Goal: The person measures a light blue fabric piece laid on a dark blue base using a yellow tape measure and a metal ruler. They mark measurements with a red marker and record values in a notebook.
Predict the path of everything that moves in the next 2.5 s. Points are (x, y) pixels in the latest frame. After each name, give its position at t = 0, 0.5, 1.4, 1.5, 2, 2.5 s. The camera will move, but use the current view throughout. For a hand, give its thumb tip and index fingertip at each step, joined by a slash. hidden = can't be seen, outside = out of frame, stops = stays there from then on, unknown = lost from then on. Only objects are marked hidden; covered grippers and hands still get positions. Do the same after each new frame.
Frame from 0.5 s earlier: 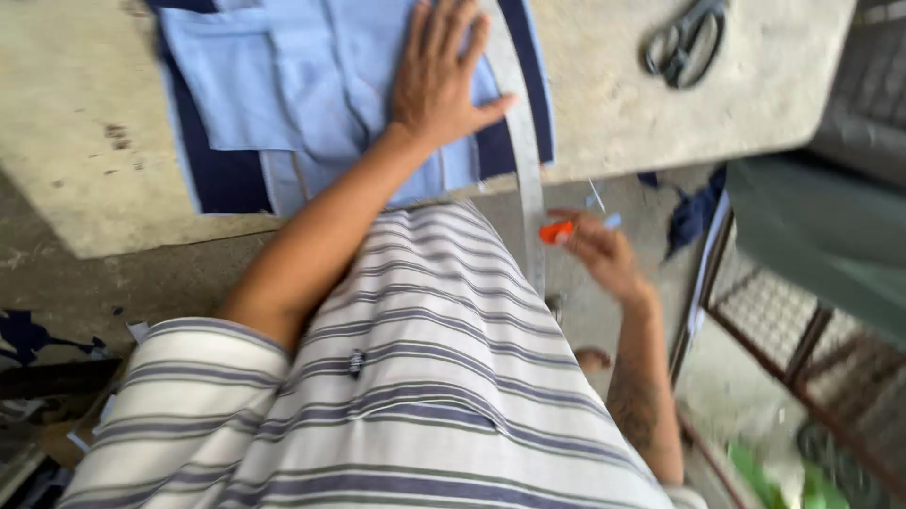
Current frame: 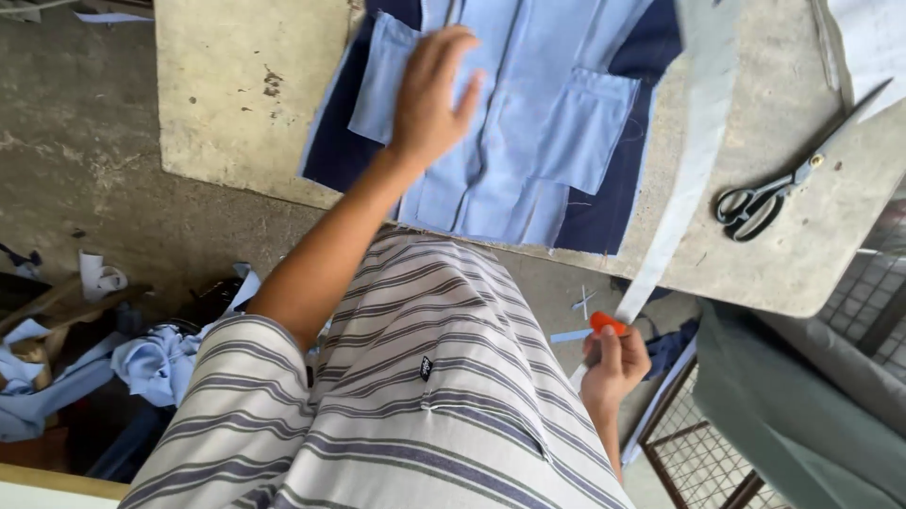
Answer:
long metal ruler: (701, 134) (434, 47) (322, 52) (330, 54) (343, 60) (365, 69)
red marker: (607, 324) (417, 63) hidden hidden hidden hidden
light blue and navy fabric garment: (503, 99) (493, 62) (435, 54) (438, 53) (460, 61) (452, 62)
left hand: (477, 72)/(480, 49) (326, 46)/(336, 41) (274, 97)/(294, 94) (291, 83)/(295, 67) (346, 24)/(353, 0) (361, 32)/outside
right hand: (607, 324)/(595, 334) (418, 71)/(412, 76) (303, 88)/(354, 22) (307, 86)/(358, 23) (330, 91)/(357, 31) (360, 40)/(362, 16)

